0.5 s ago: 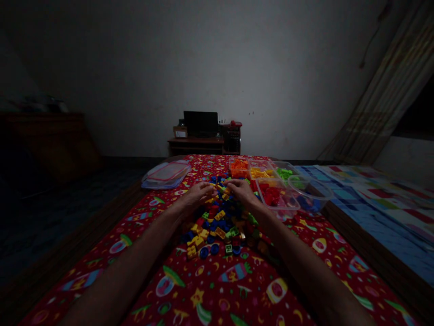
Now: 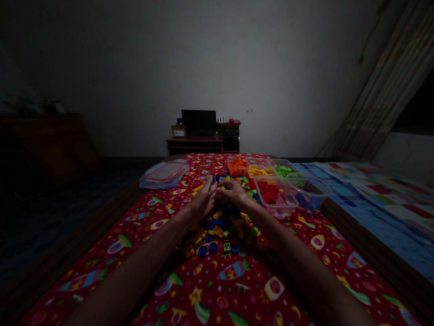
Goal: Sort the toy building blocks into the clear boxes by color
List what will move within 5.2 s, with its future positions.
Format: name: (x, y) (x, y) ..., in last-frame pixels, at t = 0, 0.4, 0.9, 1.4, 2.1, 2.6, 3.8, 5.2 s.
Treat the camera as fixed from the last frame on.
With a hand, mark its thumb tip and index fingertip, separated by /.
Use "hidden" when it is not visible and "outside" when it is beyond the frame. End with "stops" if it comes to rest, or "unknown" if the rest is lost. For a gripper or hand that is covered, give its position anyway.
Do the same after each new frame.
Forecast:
handful of yellow blocks: (219, 187) (229, 181) (230, 180) (225, 185) (262, 162) hidden hidden hidden
pile of mixed-color blocks: (219, 220) (219, 220) (219, 220) (219, 220) (219, 220) (219, 220) (219, 220) (224, 197)
right hand: (215, 189)/(214, 189) (230, 181)/(227, 180) (229, 183)/(226, 181) (223, 177)/(220, 182) (256, 163)/(256, 166) (258, 159)/(257, 160) (269, 169)/(272, 170) (227, 231)/(218, 222)

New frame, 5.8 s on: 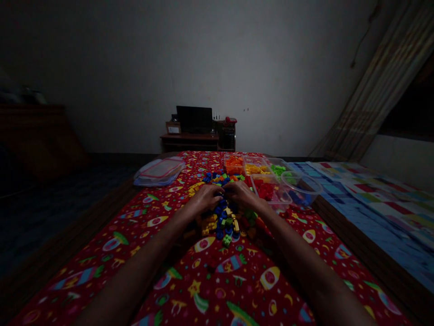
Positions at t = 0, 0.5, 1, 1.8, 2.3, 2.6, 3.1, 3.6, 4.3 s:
handful of blue blocks: hidden hidden hidden hidden (227, 184) (217, 190) (226, 186) (274, 161) hidden
left hand: (221, 198)/(225, 194) (223, 204)/(226, 198) (222, 196)/(221, 193) (225, 193)/(223, 184) (219, 184)/(219, 186) (210, 177)/(219, 178) (216, 173)/(227, 177) (223, 181)/(223, 179) (235, 257)/(252, 252)
right hand: (228, 196)/(221, 194) (235, 186)/(237, 188) (233, 196)/(229, 190) (231, 189)/(226, 189) (234, 188)/(229, 188) (218, 188)/(217, 188) (218, 189)/(223, 180) (267, 165)/(269, 159) (276, 167)/(271, 167)

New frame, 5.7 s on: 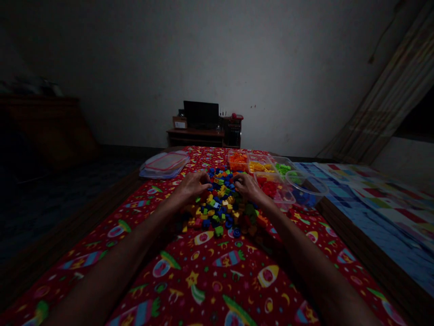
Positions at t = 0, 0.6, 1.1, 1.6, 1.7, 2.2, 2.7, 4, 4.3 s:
handful of blue blocks: hidden hidden hidden (227, 187) (227, 180) (284, 164) hidden hidden hidden
left hand: (211, 186)/(210, 183) (211, 190)/(215, 186) (213, 192)/(215, 189) (227, 190)/(228, 184) (226, 190)/(227, 175) (219, 183)/(221, 181) (256, 243)/(264, 237) (209, 188)/(211, 184) (209, 197)/(214, 192)
right hand: (236, 183)/(231, 181) (225, 199)/(222, 196) (229, 179)/(231, 183) (226, 176)/(221, 188) (219, 183)/(220, 191) (276, 162)/(274, 164) (300, 172)/(299, 173) (233, 197)/(229, 192) (226, 200)/(210, 195)

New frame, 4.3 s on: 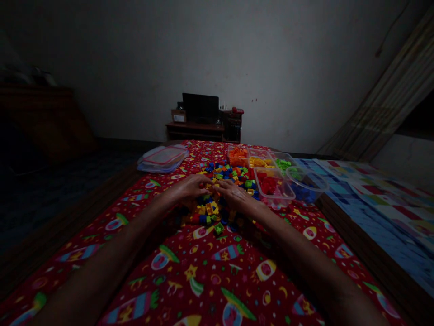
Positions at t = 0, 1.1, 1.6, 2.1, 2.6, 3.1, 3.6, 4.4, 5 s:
handful of yellow blocks: hidden hidden hidden (216, 187) (225, 190) (264, 155) hidden hidden hidden
left hand: (208, 191)/(214, 186) (188, 198)/(195, 193) (196, 207)/(196, 206) (215, 190)/(214, 189) (223, 190)/(228, 170) (200, 165)/(200, 161) unknown
right hand: (225, 195)/(209, 189) (214, 206)/(208, 208) (227, 189)/(219, 185) (212, 187)/(212, 190) (219, 179)/(218, 183) (255, 155)/(259, 159) (264, 147)/(262, 149) (216, 204)/(211, 205) (227, 188)/(222, 189)

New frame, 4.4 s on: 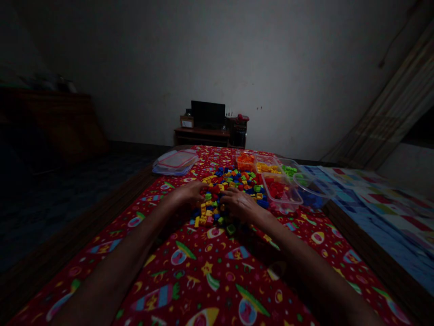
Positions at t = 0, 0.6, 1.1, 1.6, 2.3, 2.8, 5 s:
handful of yellow blocks: hidden hidden hidden hidden hidden (202, 181) (225, 184)
left hand: (203, 200)/(211, 189) (201, 210)/(197, 208) (198, 203)/(202, 196) (202, 192)/(207, 181) (202, 178)/(200, 179) (211, 184)/(204, 184) (220, 170)/(225, 169)
right hand: (227, 206)/(222, 207) (238, 191)/(233, 192) (225, 195)/(218, 188) (233, 183)/(226, 180) (228, 180)/(223, 179) (218, 191)/(215, 192) (222, 176)/(222, 177)

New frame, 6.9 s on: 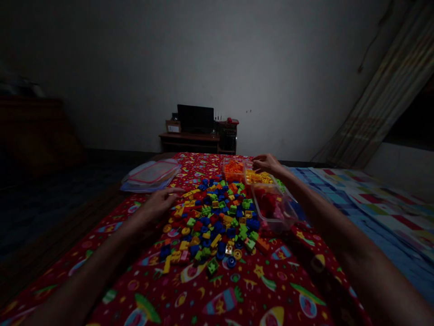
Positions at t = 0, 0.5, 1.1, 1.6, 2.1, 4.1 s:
handful of blue blocks: hidden hidden hidden hidden (226, 203) (261, 189)
left hand: (184, 196)/(183, 194) (181, 217)/(192, 206) (191, 208)/(195, 207) (200, 218)/(204, 216) (208, 226)/(210, 222) unknown
right hand: (252, 164)/(250, 164) (234, 199)/(228, 198) (236, 211)/(231, 206) (223, 220)/(215, 221) (225, 213)/(222, 206) (259, 181)/(264, 188)

